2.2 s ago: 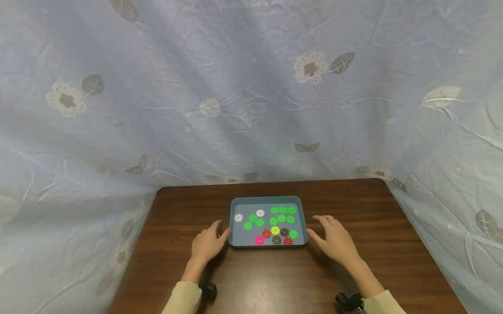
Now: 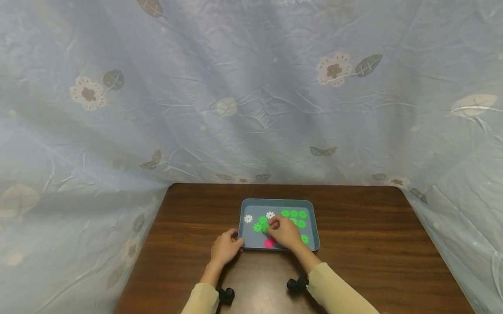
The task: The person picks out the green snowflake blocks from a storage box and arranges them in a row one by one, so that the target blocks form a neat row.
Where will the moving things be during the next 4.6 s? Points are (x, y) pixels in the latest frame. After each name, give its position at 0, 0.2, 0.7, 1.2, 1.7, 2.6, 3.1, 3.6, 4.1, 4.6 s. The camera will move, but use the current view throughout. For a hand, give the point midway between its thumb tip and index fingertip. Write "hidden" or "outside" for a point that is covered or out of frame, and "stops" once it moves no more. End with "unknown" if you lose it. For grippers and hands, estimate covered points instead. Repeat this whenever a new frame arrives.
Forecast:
green snowflake block: (264, 227) (262, 235) (249, 260) (246, 264) stops
green snowflake block: (257, 228) (257, 228) (257, 228) (257, 228) (257, 228) (257, 228) (257, 227) (258, 227) (256, 231) (255, 240)
right hand: (267, 228) (263, 233) (251, 257) (248, 261) (249, 262) (259, 227) (256, 226) (258, 227) (256, 228) (256, 237)

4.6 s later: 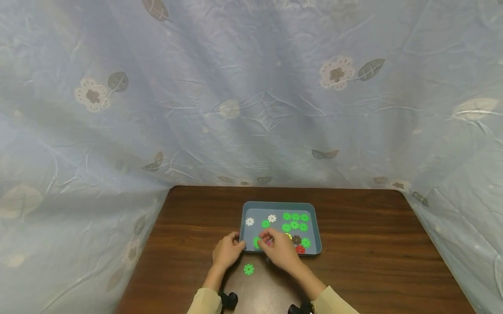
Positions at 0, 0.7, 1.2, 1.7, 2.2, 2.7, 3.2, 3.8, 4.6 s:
green snowflake block: (257, 242) (262, 268) stops
green snowflake block: (266, 224) (266, 224) (266, 224) (266, 224) (266, 224) (266, 224) (267, 225) (264, 229) (267, 261)
right hand: (258, 239) (262, 264) (262, 266) (259, 265) (261, 236) (266, 222) (265, 224) (265, 226) (268, 259)

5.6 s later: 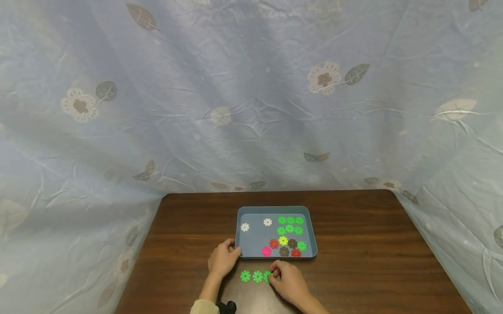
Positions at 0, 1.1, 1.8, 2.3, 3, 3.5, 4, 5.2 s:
green snowflake block: (281, 231) (281, 231) (282, 230) (281, 230) (280, 239) (281, 263) (279, 277) (279, 277)
right hand: (269, 274) (277, 232) (280, 229) (281, 230) (280, 235) (281, 260) (279, 274) (282, 248)

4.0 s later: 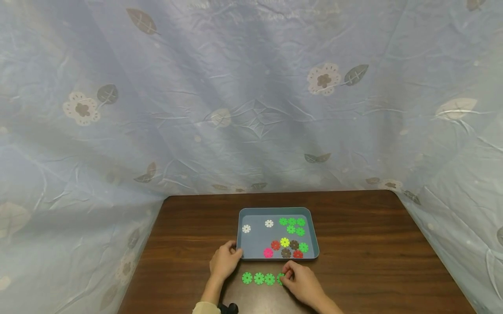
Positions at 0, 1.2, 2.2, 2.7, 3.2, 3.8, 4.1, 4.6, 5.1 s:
green snowflake block: (291, 229) (291, 229) (290, 229) (290, 230) (291, 231) (285, 249) (287, 260) (292, 276) (293, 279)
right hand: (281, 275) (283, 250) (288, 229) (289, 230) (288, 230) (286, 245) (288, 256) (292, 273) (293, 276)

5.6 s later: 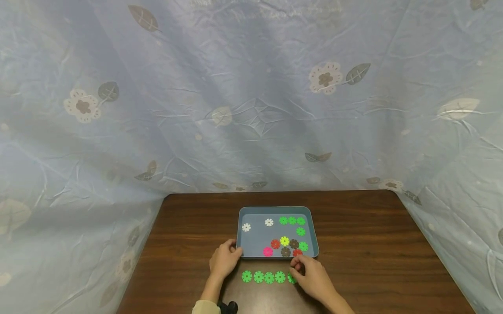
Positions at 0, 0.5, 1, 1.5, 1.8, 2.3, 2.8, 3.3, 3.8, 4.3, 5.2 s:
green snowflake block: (283, 221) (283, 221) (283, 221) (283, 219) (284, 220) (283, 220) (281, 227) (288, 245) (302, 269) (304, 276) (306, 278)
right hand: (290, 267) (288, 236) (282, 219) (283, 219) (283, 221) (282, 220) (279, 224) (288, 241) (302, 265) (305, 273) (300, 255)

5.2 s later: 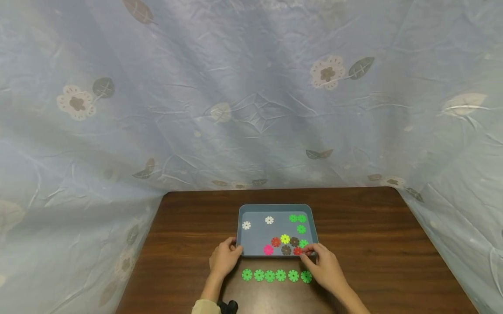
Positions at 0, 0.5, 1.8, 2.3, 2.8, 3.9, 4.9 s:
green snowflake block: (293, 218) (293, 218) (292, 219) (293, 218) (300, 228) (318, 273) (317, 274)
right hand: (300, 254) (293, 222) (291, 219) (291, 217) (298, 225) (317, 271) (317, 271)

